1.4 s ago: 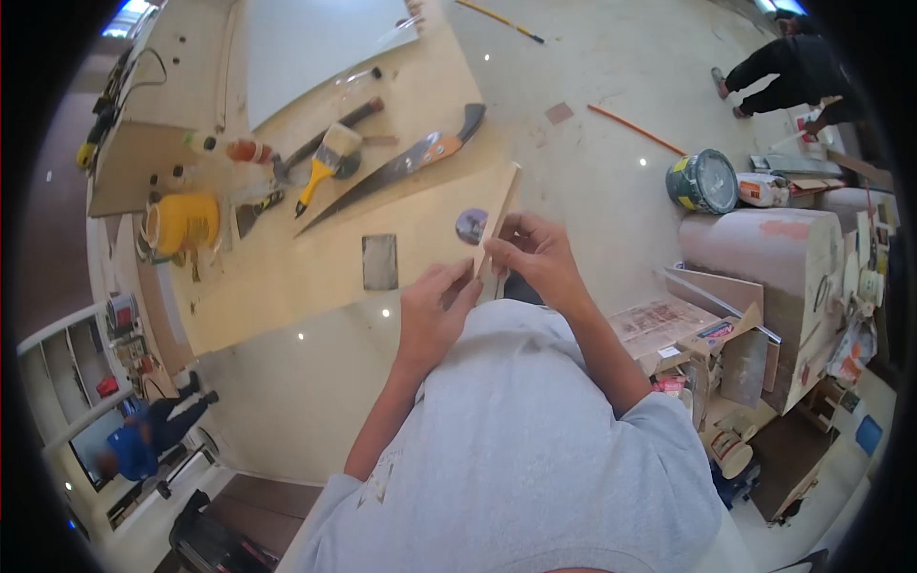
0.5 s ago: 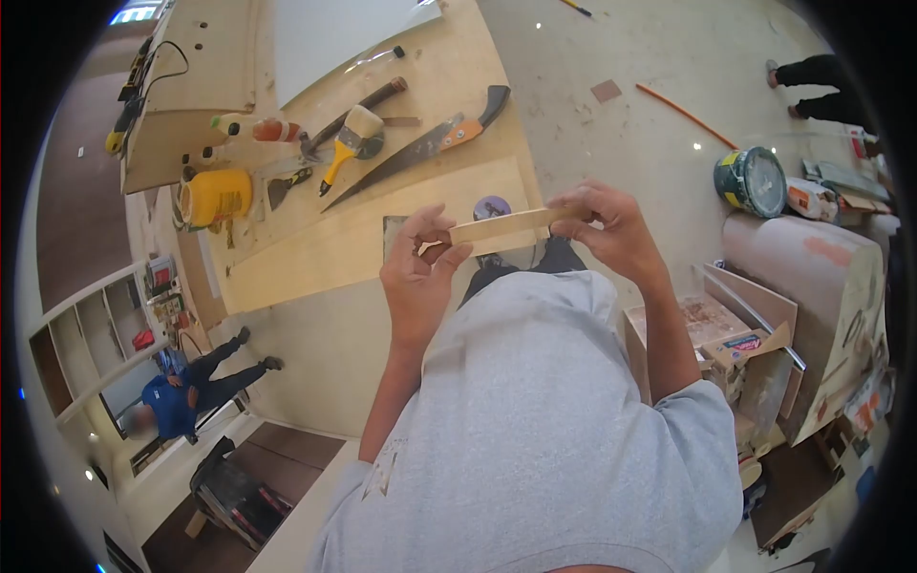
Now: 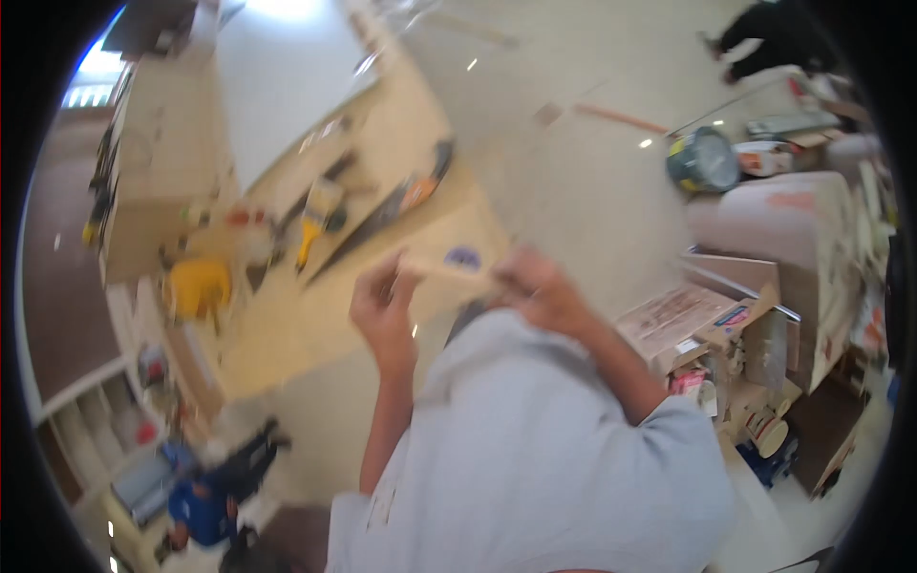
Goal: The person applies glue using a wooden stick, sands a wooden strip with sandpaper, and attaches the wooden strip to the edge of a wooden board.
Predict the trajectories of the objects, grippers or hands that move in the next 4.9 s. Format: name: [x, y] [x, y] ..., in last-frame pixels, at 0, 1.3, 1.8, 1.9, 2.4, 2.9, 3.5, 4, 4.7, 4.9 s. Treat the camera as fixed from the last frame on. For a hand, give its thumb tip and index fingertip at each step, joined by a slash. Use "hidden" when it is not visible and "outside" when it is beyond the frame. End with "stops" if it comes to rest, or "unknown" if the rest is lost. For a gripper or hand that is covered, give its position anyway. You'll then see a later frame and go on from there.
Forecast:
thin wooden strip: [449, 274] [662, 230] [618, 235] [606, 240] [581, 237] [535, 233] [500, 237] [445, 317] [395, 323] [405, 319]
left hand: [410, 270]/[397, 257] [413, 275]/[422, 273] [433, 300]/[432, 282] [430, 304]/[428, 284] [427, 314]/[422, 290] [428, 311]/[423, 287] [379, 313]/[373, 289] [388, 339]/[373, 288] [388, 345]/[369, 312] [389, 344]/[372, 316]
right hand: [492, 301]/[496, 278] [622, 252]/[636, 236] [587, 270]/[612, 228] [579, 276]/[601, 229] [576, 265]/[569, 233] [540, 256]/[534, 240] [508, 260]/[512, 250] [437, 335]/[443, 304] [396, 325]/[390, 299] [406, 332]/[406, 308]

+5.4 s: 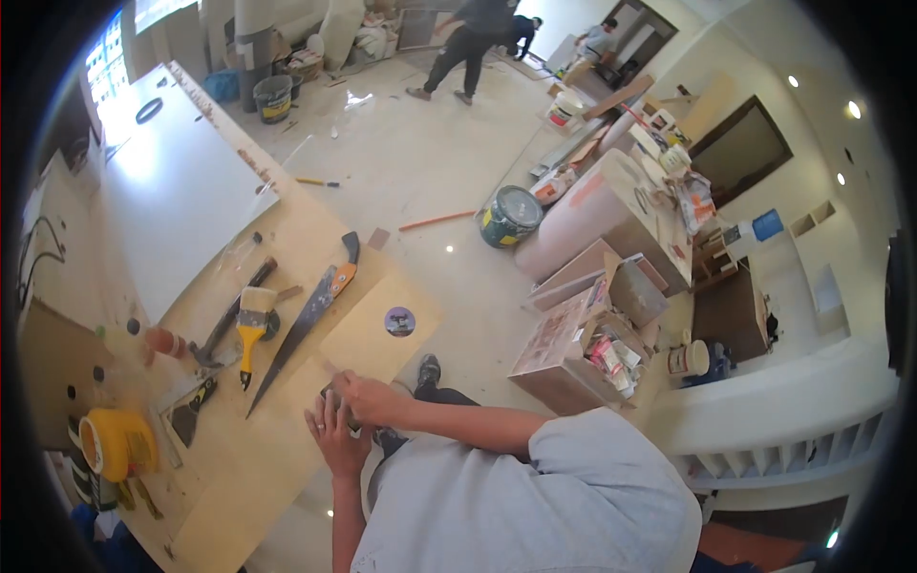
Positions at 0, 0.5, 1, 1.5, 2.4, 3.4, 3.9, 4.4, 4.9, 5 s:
thin wooden strip: [345, 384] [341, 381] [344, 387] [362, 397] [340, 382] [340, 379] [338, 380] [334, 382] [337, 384] [322, 377]
left hand: [370, 422]/[344, 399] [372, 418]/[344, 399] [372, 420]/[343, 400] [369, 423]/[344, 402] [373, 418]/[347, 402] [366, 404]/[344, 401] [366, 411]/[343, 396] [369, 418]/[340, 400] stops
right hand: [347, 404]/[330, 367] [344, 398]/[328, 366] [354, 406]/[331, 369] [375, 421]/[351, 383] [346, 400]/[323, 362] [337, 393]/[330, 362] [342, 398]/[322, 362] [343, 391]/[324, 361] [345, 390]/[324, 363] [336, 385]/[316, 359]

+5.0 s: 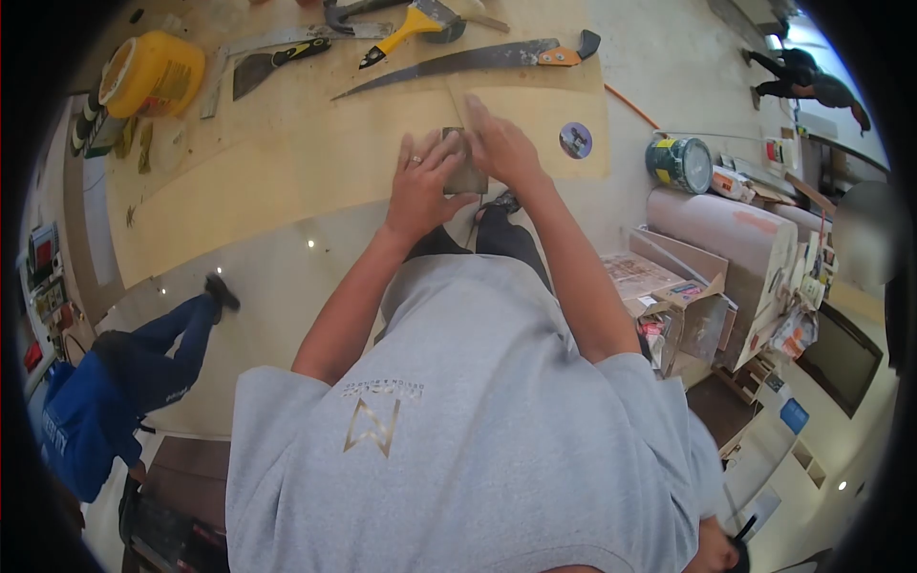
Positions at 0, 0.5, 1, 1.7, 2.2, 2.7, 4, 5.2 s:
thin wooden strip: [463, 117] [484, 159] [492, 185] [505, 206] [569, 212] [553, 204] [516, 200] [553, 247]
left hand: [472, 197]/[463, 154] [472, 196]/[461, 156] [472, 197]/[461, 156] [475, 196]/[461, 155] [493, 192]/[487, 136] [555, 196]/[538, 152] [493, 169]/[489, 170] [531, 236]/[530, 233]
right hand: [470, 137]/[474, 96] [488, 192]/[495, 149] [491, 196]/[495, 155] [516, 239]/[507, 191] [586, 229]/[563, 199] [574, 229]/[548, 208] [521, 218]/[516, 203] [565, 278]/[567, 253]

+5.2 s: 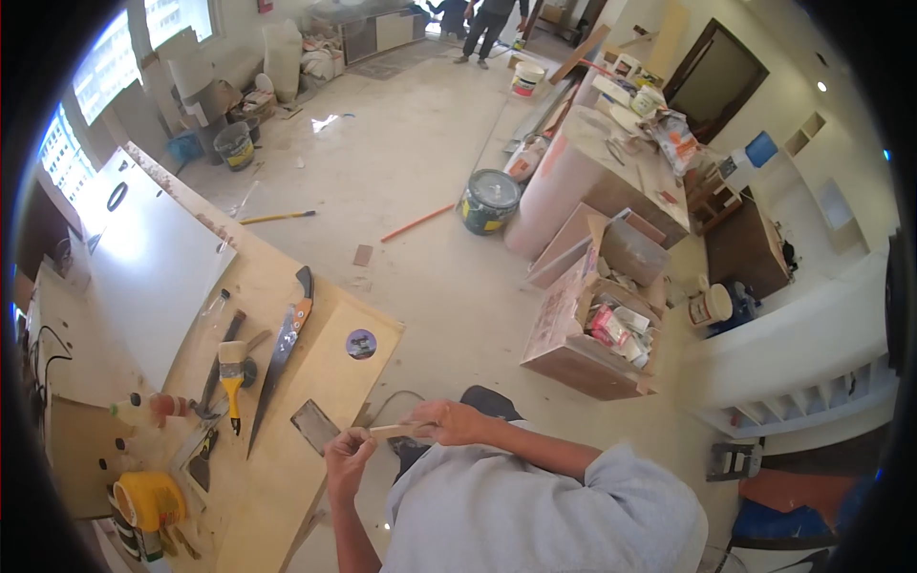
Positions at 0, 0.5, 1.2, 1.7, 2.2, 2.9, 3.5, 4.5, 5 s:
thin wooden strip: [391, 430] [476, 395] [457, 385] [374, 395] [313, 421] [319, 414] [320, 425] [314, 430] [302, 463]
left hand: [374, 439]/[371, 439] [461, 413]/[456, 399] [436, 421]/[434, 406] [339, 459]/[324, 442] [338, 454]/[322, 433] [338, 456]/[321, 432] [332, 455]/[315, 434] [325, 468]/[339, 476] [287, 454]/[279, 436]
right hand: [419, 435]/[403, 422] [507, 392]/[489, 385] [488, 397]/[468, 376] [353, 413]/[354, 401] [320, 428]/[307, 421] [323, 421]/[313, 417] [317, 436]/[316, 423] [315, 458]/[314, 441] [326, 486]/[340, 480]

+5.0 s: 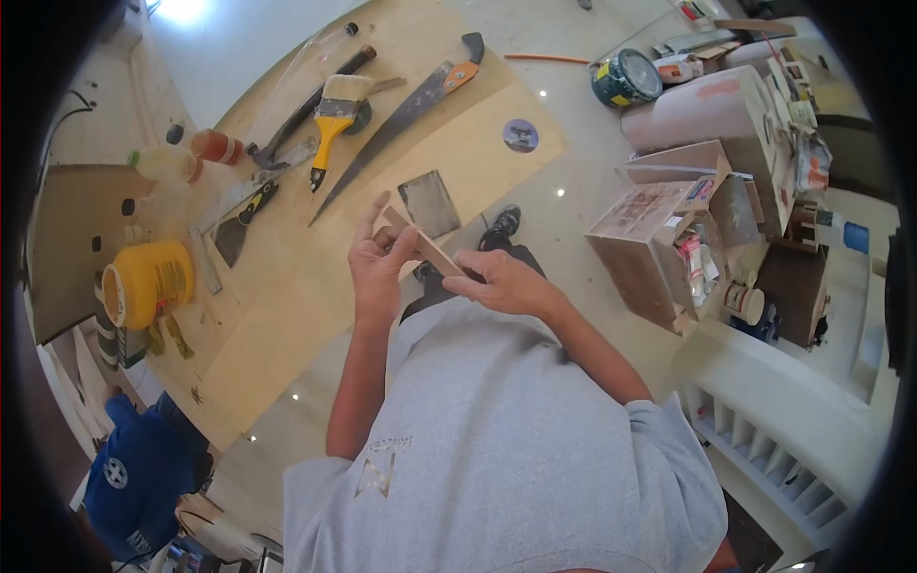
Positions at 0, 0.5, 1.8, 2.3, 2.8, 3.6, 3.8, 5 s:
thin wooden strip: [424, 246] [429, 257] [575, 99] [555, 106] [544, 108] stops
left hand: [409, 229]/[398, 203] [373, 212]/[385, 204] [537, 164]/[506, 118] [534, 168]/[499, 121] [534, 168]/[498, 120] [533, 169]/[498, 123] [533, 168]/[498, 122] [571, 153]/[522, 106]
right hand: [451, 287]/[466, 283] [473, 262]/[472, 265] [587, 108]/[576, 107] [574, 118]/[563, 117] [563, 118]/[555, 115] stops

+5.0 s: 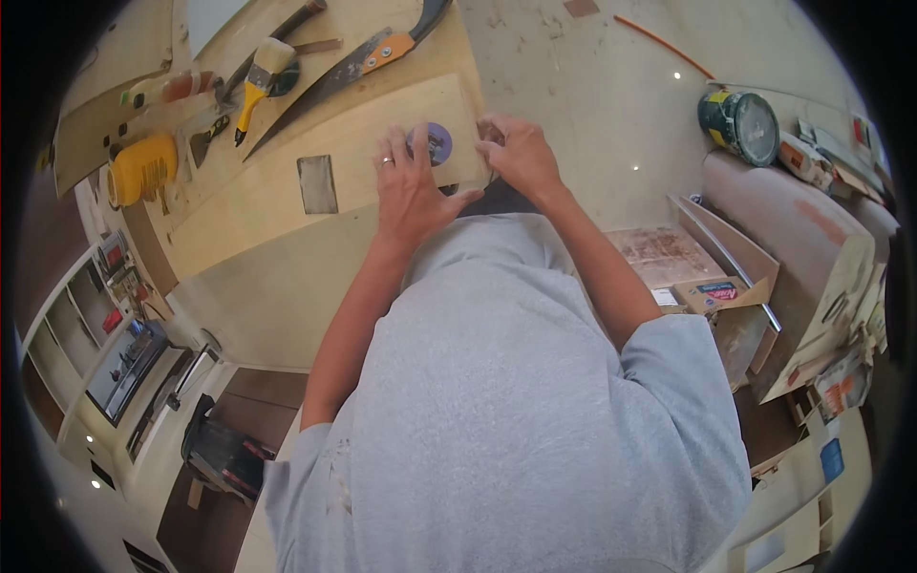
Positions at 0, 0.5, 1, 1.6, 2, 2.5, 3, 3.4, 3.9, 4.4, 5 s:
left hand: [476, 191]/[423, 118] [479, 180]/[431, 113] [473, 181]/[427, 118] [474, 179]/[423, 122] [474, 181]/[424, 127] [471, 187]/[424, 125] [455, 164]/[422, 100] [460, 164]/[432, 89] [458, 158]/[432, 86] stops
right hand: [482, 145]/[484, 129] [483, 147]/[484, 131] [486, 142]/[469, 67] [483, 142]/[461, 71] [482, 140]/[463, 65] [482, 146]/[473, 78] [483, 147]/[476, 99] [484, 148]/[475, 98] [482, 144]/[472, 93] [482, 148]/[473, 98] [484, 151]/[473, 106]

